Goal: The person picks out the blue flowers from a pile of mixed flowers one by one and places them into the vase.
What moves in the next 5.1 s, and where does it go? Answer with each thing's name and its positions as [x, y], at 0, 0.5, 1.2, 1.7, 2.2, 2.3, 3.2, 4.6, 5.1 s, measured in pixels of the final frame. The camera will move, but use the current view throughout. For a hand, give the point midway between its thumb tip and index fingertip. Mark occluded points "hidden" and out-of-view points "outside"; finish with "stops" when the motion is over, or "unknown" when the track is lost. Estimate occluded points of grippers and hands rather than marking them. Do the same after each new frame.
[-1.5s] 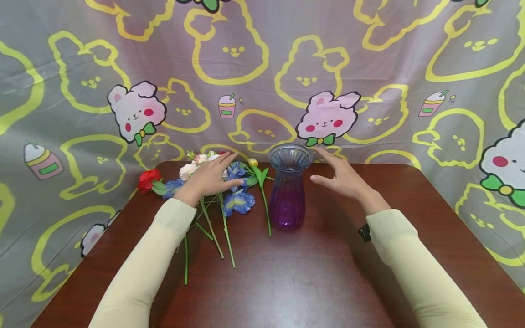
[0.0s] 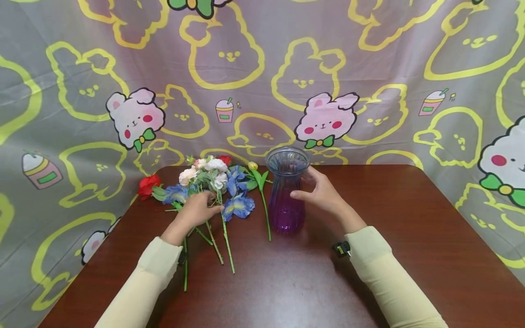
white rose sprig: [220, 199] [220, 199] [220, 199] [220, 199] [220, 199] [219, 198] [233, 189] [265, 202] [265, 202]
left hand: [218, 202] [220, 210] [220, 207] [221, 216] [221, 214] [221, 213] [234, 198] [263, 212] [263, 214]

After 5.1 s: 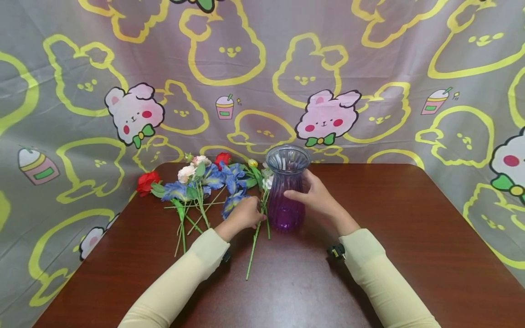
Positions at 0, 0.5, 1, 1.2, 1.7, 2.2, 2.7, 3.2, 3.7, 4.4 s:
pale pink rose sprig: [199, 191] [199, 191] [199, 191] [199, 191] [199, 191] [199, 191] [199, 193] [198, 192] [198, 189] [209, 180]
left hand: [263, 212] [261, 210] [241, 204] [230, 205] [205, 214] [206, 221] [207, 223] [200, 224] [201, 221] [207, 209]

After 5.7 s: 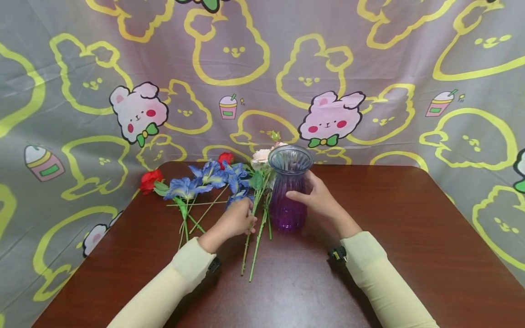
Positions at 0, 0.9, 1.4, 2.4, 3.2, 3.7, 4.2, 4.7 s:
pale pink rose sprig: [260, 187] [268, 193] [268, 196] stops
left hand: [254, 215] [261, 217] [259, 219] [251, 215] [214, 203] [185, 211] [183, 226] [183, 230]

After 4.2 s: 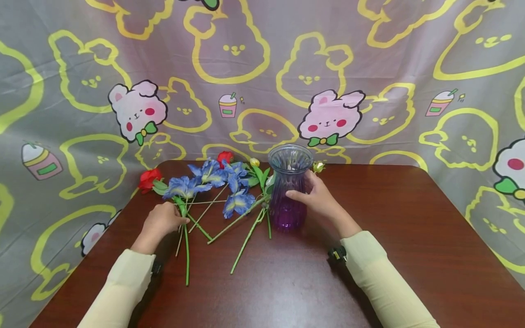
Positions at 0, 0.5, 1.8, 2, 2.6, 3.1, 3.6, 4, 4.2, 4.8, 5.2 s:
blue iris flower: [183, 190] [183, 190] [186, 188] [186, 184] [190, 170] [203, 156] [226, 139] [237, 131] [244, 129] [261, 121] [282, 127]
left hand: [182, 226] [182, 229] [179, 226] [179, 223] [185, 208] [202, 194] [228, 181] [239, 176] [246, 174] [264, 174] [282, 179]
right hand: [290, 180] [290, 180] [290, 180] [289, 180] [290, 180] [289, 179] [290, 178] [296, 172] [306, 165] [298, 155] [284, 155]

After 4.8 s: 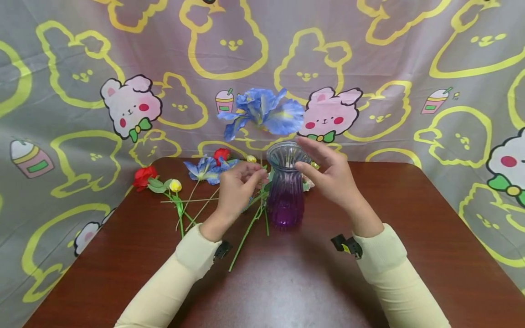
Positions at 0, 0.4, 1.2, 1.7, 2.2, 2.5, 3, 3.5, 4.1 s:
blue iris flower: [261, 118] [281, 125] [298, 132] [305, 129] [323, 110] [333, 96] [346, 63] [309, 75] [287, 108]
left hand: [264, 172] [282, 177] [296, 183] [286, 181] [277, 173] [280, 175] [284, 180] stops
right hand: [298, 152] [284, 152] [292, 157] [296, 152] [314, 135] [324, 120] [336, 86] [304, 98] [286, 125]

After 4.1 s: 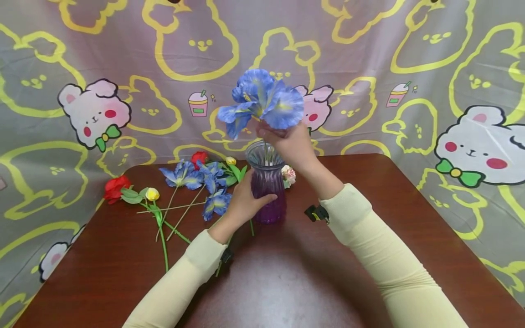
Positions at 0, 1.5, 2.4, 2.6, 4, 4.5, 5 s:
blue iris flower: [261, 108] [244, 137] [243, 144] [244, 145] [261, 153] stops
right hand: [261, 124] [254, 153] [252, 152] [256, 150] [288, 145] [290, 149] [287, 156]

